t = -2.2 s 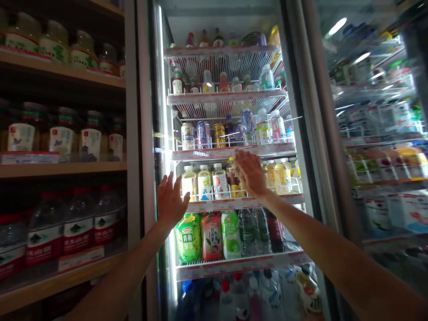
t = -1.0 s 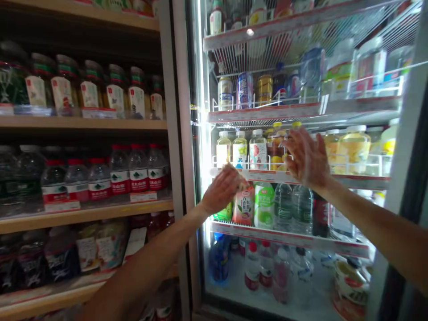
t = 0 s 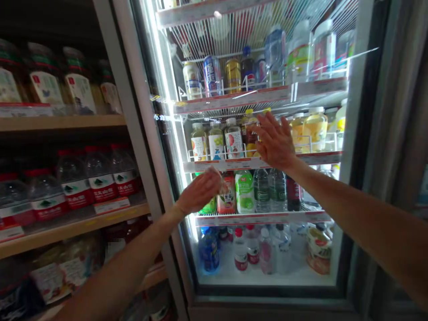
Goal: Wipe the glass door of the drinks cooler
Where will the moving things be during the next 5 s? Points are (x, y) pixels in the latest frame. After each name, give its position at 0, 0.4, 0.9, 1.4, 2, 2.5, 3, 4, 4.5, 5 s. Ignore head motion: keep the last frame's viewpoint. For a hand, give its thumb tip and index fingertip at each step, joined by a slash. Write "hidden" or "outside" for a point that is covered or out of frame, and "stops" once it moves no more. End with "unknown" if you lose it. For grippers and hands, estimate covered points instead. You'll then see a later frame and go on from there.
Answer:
small beige wiping cloth: (217, 180) (196, 156) (232, 184) (240, 166) (267, 148) (240, 106) (233, 143) (191, 150) (241, 180) (268, 138)
left hand: (213, 194)/(224, 186) (206, 182)/(211, 170) (222, 191)/(238, 187) (232, 181)/(244, 170) (256, 158)/(273, 145) (248, 133)/(256, 114) (226, 156)/(238, 142) (204, 170)/(208, 155) (231, 186)/(245, 179) (269, 166)/(286, 154)
right hand: (257, 142)/(249, 122) (257, 142)/(249, 121) (257, 142)/(249, 125) (259, 147)/(250, 128) (278, 159)/(276, 139) (281, 157)/(279, 139) (281, 158)/(279, 138) (281, 159)/(279, 138) (281, 159)/(280, 138) (324, 169)/(327, 146)

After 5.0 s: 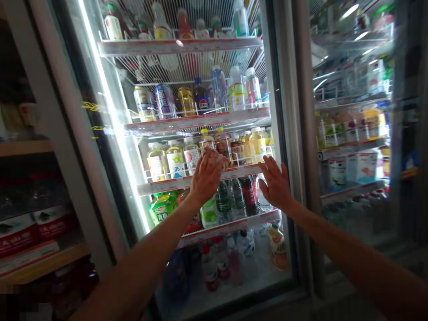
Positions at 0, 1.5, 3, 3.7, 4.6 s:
small beige wiping cloth: (215, 158) (173, 150) (175, 223) (207, 201) (252, 164)
left hand: (220, 183)/(231, 171) (177, 168)/(182, 154) (168, 229)/(178, 220) (200, 216)/(213, 207) (249, 176)/(257, 159)
right hand: (260, 180)/(258, 163) (216, 170)/(212, 156) (210, 209)/(200, 197) (232, 200)/(226, 185) (263, 184)/(263, 164)

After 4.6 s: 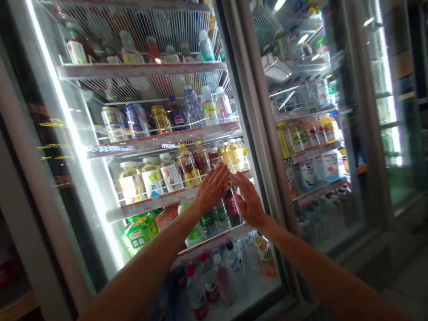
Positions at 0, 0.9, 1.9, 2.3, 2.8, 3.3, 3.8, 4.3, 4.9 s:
small beige wiping cloth: (227, 176) (213, 148) (149, 152) (101, 205) (168, 232) (236, 195) (202, 220) (243, 177) (209, 193)
left hand: (225, 187)/(230, 171) (134, 201)/(114, 181) (112, 223)/(97, 202) (83, 238)/(62, 218) (138, 250)/(132, 229) (144, 250)/(130, 229) stops
right hand: (236, 194)/(233, 176) (209, 157)/(216, 138) (148, 174)/(142, 156) (114, 213)/(97, 201) (178, 230)/(163, 223) (230, 203)/(237, 187) (219, 213)/(211, 199) (238, 191)/(243, 175) (214, 197)/(210, 181)

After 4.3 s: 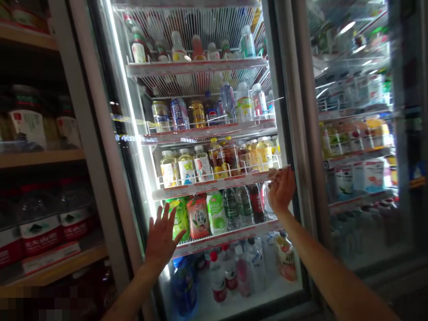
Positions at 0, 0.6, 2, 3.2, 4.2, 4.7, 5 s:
small beige wiping cloth: (276, 175) (242, 187) (138, 176) (232, 131) (252, 171) (243, 217) (238, 216)
left hand: (182, 229)/(173, 209) (181, 228)/(174, 209) (130, 215)/(120, 196) (172, 177)/(156, 158) (211, 229)/(202, 206) (210, 234)/(204, 213) (209, 236)/(203, 216)
right hand: (269, 188)/(277, 173) (246, 191)/(245, 176) (149, 174)/(133, 166) (229, 141)/(228, 125) (248, 186)/(251, 170) (249, 212)/(243, 200) (247, 212)/(240, 200)

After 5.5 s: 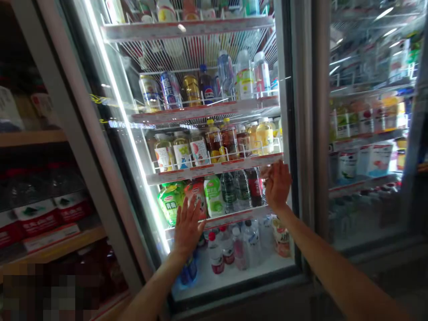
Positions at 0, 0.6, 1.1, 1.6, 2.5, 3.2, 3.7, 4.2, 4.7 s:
small beige wiping cloth: (271, 172) (219, 183) (184, 167) (203, 206) (203, 204) (228, 183) (261, 183) (274, 167) (265, 194)
left hand: (203, 217)/(200, 201) (229, 203)/(223, 185) (197, 182)/(195, 167) (190, 205)/(203, 199) (193, 205)/(205, 199) (224, 192)/(233, 182) (254, 193)/(264, 182) (271, 188)/(284, 178) (255, 195)/(267, 187)
right hand: (263, 185)/(268, 172) (225, 200)/(226, 184) (246, 179)/(246, 164) unknown

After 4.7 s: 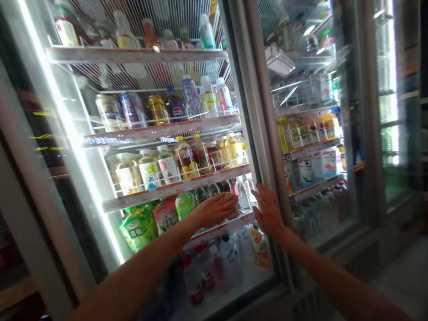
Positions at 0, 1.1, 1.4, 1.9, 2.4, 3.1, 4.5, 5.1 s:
small beige wiping cloth: (233, 206) (138, 193) (136, 208) (140, 188) (200, 166) (230, 160) (189, 173) (198, 154)
left hand: (225, 208)/(235, 199) (138, 211)/(145, 197) (130, 223)/(137, 210) (150, 209)/(136, 187) (133, 210)/(105, 192) unknown
right hand: (255, 205)/(251, 189) (198, 207)/(190, 192) (192, 210)/(183, 195) (140, 205)/(132, 187) (197, 180)/(194, 165) (219, 171)/(222, 153) (195, 174)/(185, 158) (202, 163)/(201, 143)

